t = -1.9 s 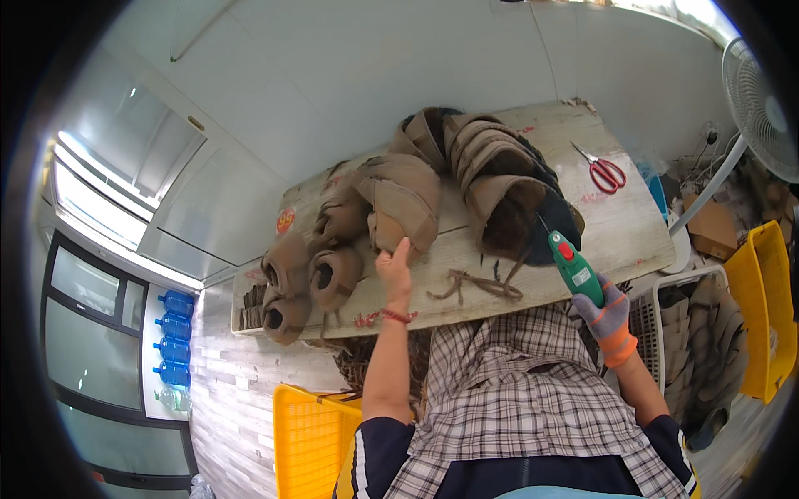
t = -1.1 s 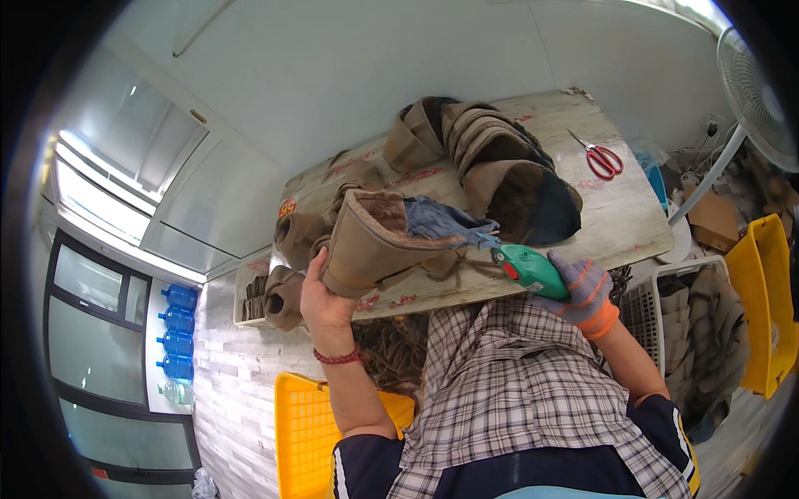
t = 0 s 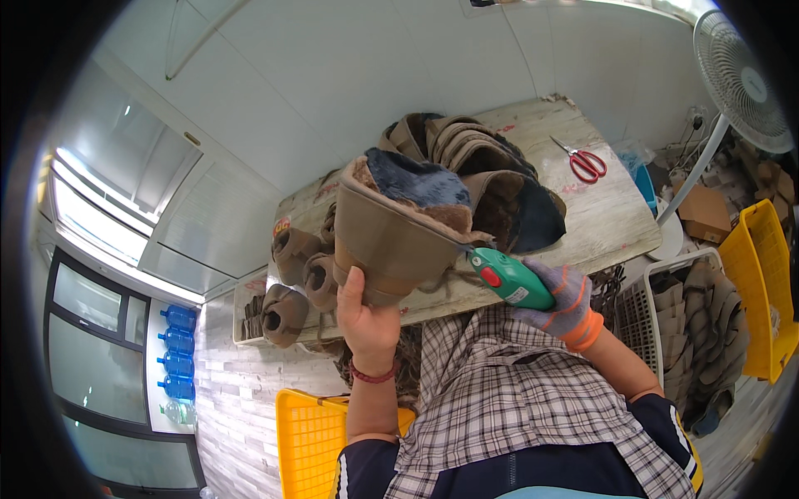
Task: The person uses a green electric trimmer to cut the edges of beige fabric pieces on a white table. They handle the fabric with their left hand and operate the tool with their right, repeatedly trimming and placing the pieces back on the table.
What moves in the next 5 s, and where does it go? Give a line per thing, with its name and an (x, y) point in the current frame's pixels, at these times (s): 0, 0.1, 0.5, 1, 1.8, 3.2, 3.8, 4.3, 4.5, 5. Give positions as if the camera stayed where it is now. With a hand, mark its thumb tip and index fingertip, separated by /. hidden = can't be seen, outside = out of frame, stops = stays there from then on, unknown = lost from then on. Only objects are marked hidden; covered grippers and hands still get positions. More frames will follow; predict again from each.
green electric trimmer: (512, 278) (509, 277) (505, 268) (508, 252) (552, 237) (529, 285) (509, 293) (518, 284) (506, 281) (507, 268)
beige fabric boot upper: (397, 232) (399, 228) (410, 229) (422, 233) (318, 224) (316, 230) stops
beige fabric boot upper: (411, 209) (411, 209) (411, 209) (411, 209) (411, 209) (388, 285) (412, 286) (399, 265) (396, 262) (414, 261)
beige fabric boot upper: hidden hidden hidden hidden (371, 235) (425, 255) (441, 248) (414, 217) (410, 214) (424, 204)
left hand: (351, 274)/(355, 241) (365, 280)/(364, 246) (425, 293)/(422, 271) (448, 306)/(452, 285) (326, 241)/(318, 238) (347, 285)/(359, 271) (375, 293)/(386, 273) (411, 319)/(404, 296) (411, 315)/(402, 292) (434, 318)/(434, 299)
right hand: (512, 315)/(530, 261) (509, 316)/(525, 260) (506, 308)/(518, 255) (511, 285)/(520, 248) (552, 264)/(557, 245) (537, 311)/(548, 267) (511, 325)/(522, 278) (516, 317)/(528, 277) (508, 312)/(520, 271) (509, 302)/(520, 266)

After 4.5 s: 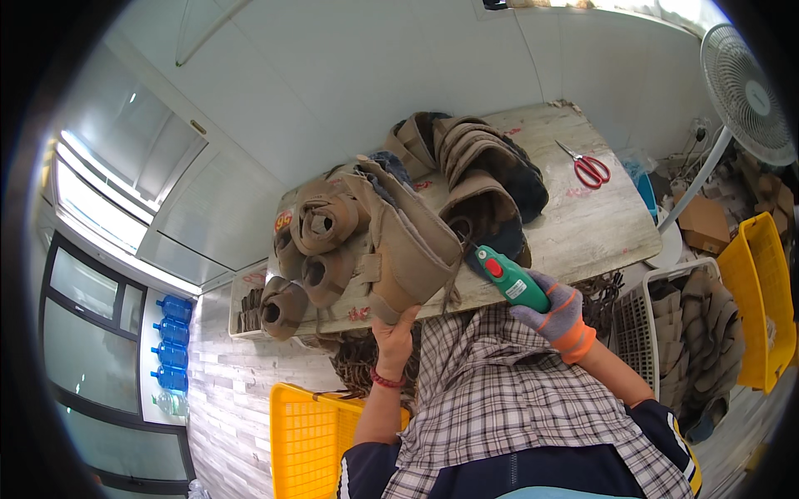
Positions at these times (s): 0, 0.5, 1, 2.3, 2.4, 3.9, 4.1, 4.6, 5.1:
green electric trimmer: (511, 279) (512, 267) (514, 238) (540, 260) (541, 260) (500, 263) (503, 256) (515, 240) (579, 224)
beige fabric boot upper: (403, 256) (421, 256) (436, 262) (393, 217) (393, 216) (406, 221) (408, 221) (436, 237) (334, 165)
beige fabric boot upper: (418, 210) (431, 201) (440, 190) (392, 148) stops
left hand: (414, 310)/(407, 287) (437, 314)/(437, 295) (435, 331)/(450, 312) (339, 213)/(355, 201) (340, 214)/(356, 202) (416, 279)/(405, 250) (436, 283)/(427, 258) (446, 304)/(458, 286) (357, 196)/(344, 181)
right hand: (512, 311)/(524, 270) (513, 300)/(525, 265) (517, 268)/(524, 243) (542, 288)/(562, 243) (543, 288)/(563, 243) (501, 302)/(512, 253) (503, 295)/(516, 248) (517, 276)/(526, 238) (577, 250)/(580, 232)

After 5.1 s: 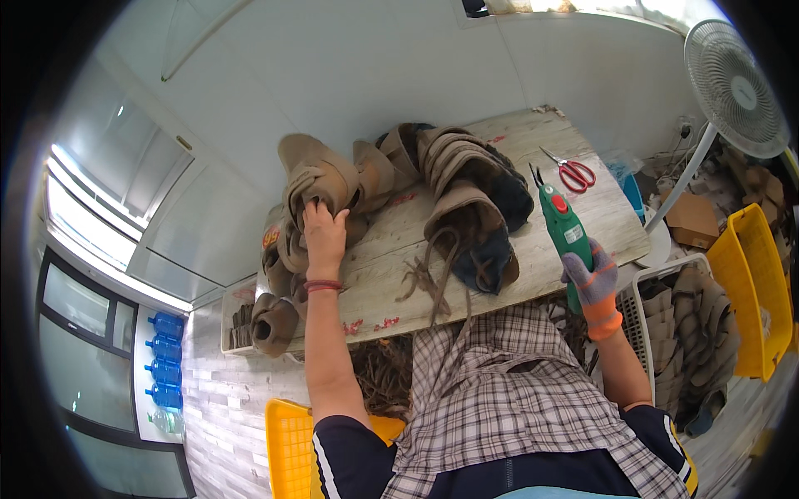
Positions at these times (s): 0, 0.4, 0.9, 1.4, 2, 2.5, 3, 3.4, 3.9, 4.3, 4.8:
green electric trimmer: (566, 231) (580, 242) (581, 260) (553, 285) (538, 290) (528, 294) (515, 282) (516, 270) (531, 250) (571, 237) (590, 247)
beige fabric boot upper: (320, 181) (365, 181) stops
beige fabric boot upper: (472, 240) (486, 239) (473, 225) (449, 243) (448, 252) (441, 243) (424, 228) (425, 224) (455, 237) (349, 183) (305, 187)
left hand: (343, 210)/(330, 196) (444, 228)/(437, 208) (421, 237)/(423, 233) (393, 241)/(410, 233) (395, 250)/(412, 245) (390, 258)/(404, 240) (422, 286)/(410, 253) (455, 287)/(449, 265) (467, 311)/(473, 285) (377, 239)/(352, 215) (447, 197)/(434, 160)
right hand: (564, 257)/(567, 239) (577, 268)/(582, 251) (577, 285)/(585, 268) (557, 311)/(575, 272) (548, 310)/(560, 271) (532, 320)/(549, 277) (515, 319)/(528, 271) (514, 305)/(527, 265) (532, 280)/(538, 257) (567, 262)/(571, 244) (587, 269)/(591, 257)

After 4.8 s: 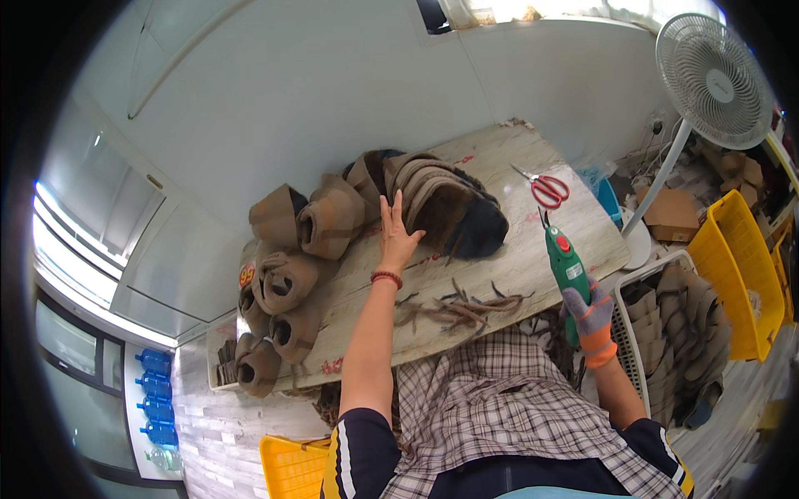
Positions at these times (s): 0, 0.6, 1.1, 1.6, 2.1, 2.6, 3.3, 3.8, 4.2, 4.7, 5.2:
green electric trimmer: (567, 267) (585, 276) (568, 273) (489, 305) (480, 317) (481, 320) (476, 327) (486, 303) (496, 288) (511, 292) (532, 288)
beige fabric boot upper: hidden (415, 208) (429, 248) (299, 304) (338, 299) (361, 292) (354, 284) (380, 270) (407, 267) (420, 262) (447, 257)
beige fabric boot upper: hidden (442, 210) (467, 238) (464, 282) stops
stack of nested beige boot uppers: (449, 206) (495, 212) (504, 219) (493, 230) stops
left hand: (416, 227)/(399, 191) (459, 238)/(426, 217) (411, 258)/(410, 251) (257, 328)/(264, 311) (285, 310)/(294, 293) (307, 301)/(316, 284) (348, 360)/(339, 334) (405, 352)/(411, 335) (412, 361)/(427, 342) (418, 356)/(422, 347) (433, 352)/(443, 339)
right hand: (565, 292)/(568, 276) (582, 300)/(585, 289) (564, 294)/(569, 279) (500, 334)/(507, 287) (496, 341)/(503, 295) (494, 344)/(504, 298) (484, 369)/(490, 310) (492, 343)/(498, 290) (502, 325)/(505, 287) (513, 320)/(515, 301) (533, 314)/(532, 297)

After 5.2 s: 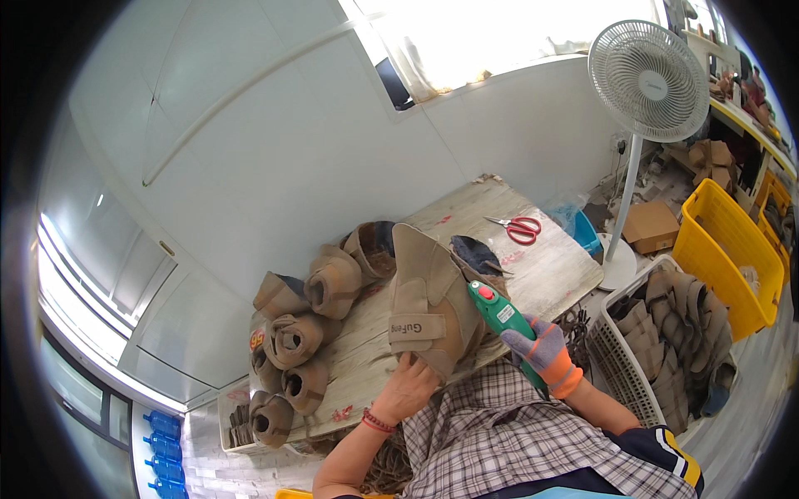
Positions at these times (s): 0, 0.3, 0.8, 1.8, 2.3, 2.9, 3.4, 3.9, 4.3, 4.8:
green electric trimmer: (502, 316) (509, 304) (554, 274) (527, 284) stops
beige fabric boot upper: (431, 303) (444, 311) (355, 274) hidden hidden hidden hidden hidden hidden hidden
left hand: (428, 386)/(436, 374) (433, 393)/(443, 380) (307, 318)/(312, 305) (275, 263)/(279, 272) (280, 266)/(289, 275) (287, 264)/(288, 269) (372, 314)/(358, 299) (416, 353)/(403, 339) (423, 355)/(410, 340) (430, 360)/(420, 343)
right hand: (504, 336)/(505, 325) (512, 323)/(514, 316) (545, 281)/(554, 286) (523, 295)/(527, 276) (521, 298)/(529, 278) stops

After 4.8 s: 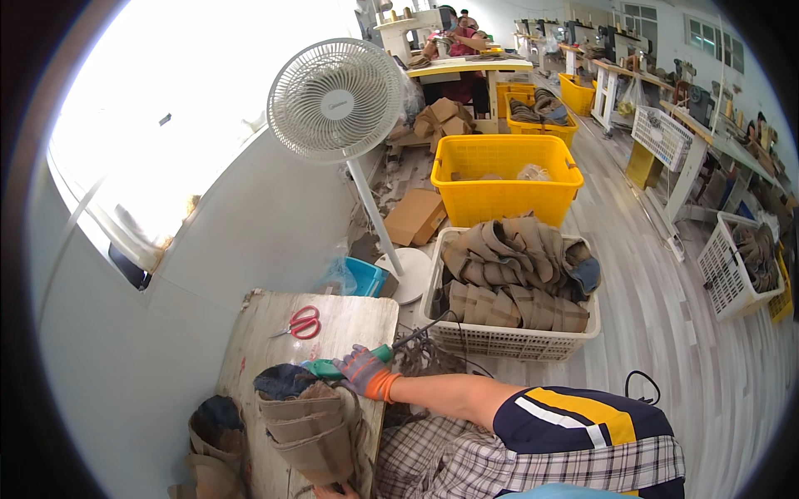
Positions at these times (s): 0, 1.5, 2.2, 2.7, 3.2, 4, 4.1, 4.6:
green electric trimmer: (340, 367) (340, 365) (341, 363) (339, 362) (349, 353) (366, 445) (364, 452) (359, 468)
beige fabric boot upper: (320, 458) (320, 458) (320, 458) (317, 454) outside outside stops
stack of nested beige boot uppers: (300, 404) (300, 404) (300, 404) (291, 409) (279, 430) stops
bunch of brown fabric trimmings: hidden hidden (360, 487) outside stops
left hand: (343, 481)/(322, 477) (364, 472)/(333, 467) (379, 489)/(377, 484) (317, 462)/(317, 454) outside outside stops
right hand: (345, 382)/(338, 361) (347, 381)/(339, 360) (352, 370)/(350, 359) (358, 369)/(346, 346) (360, 371)/(364, 353) (395, 441)/(367, 424) (393, 447)/(365, 429) (386, 465)/(353, 444)

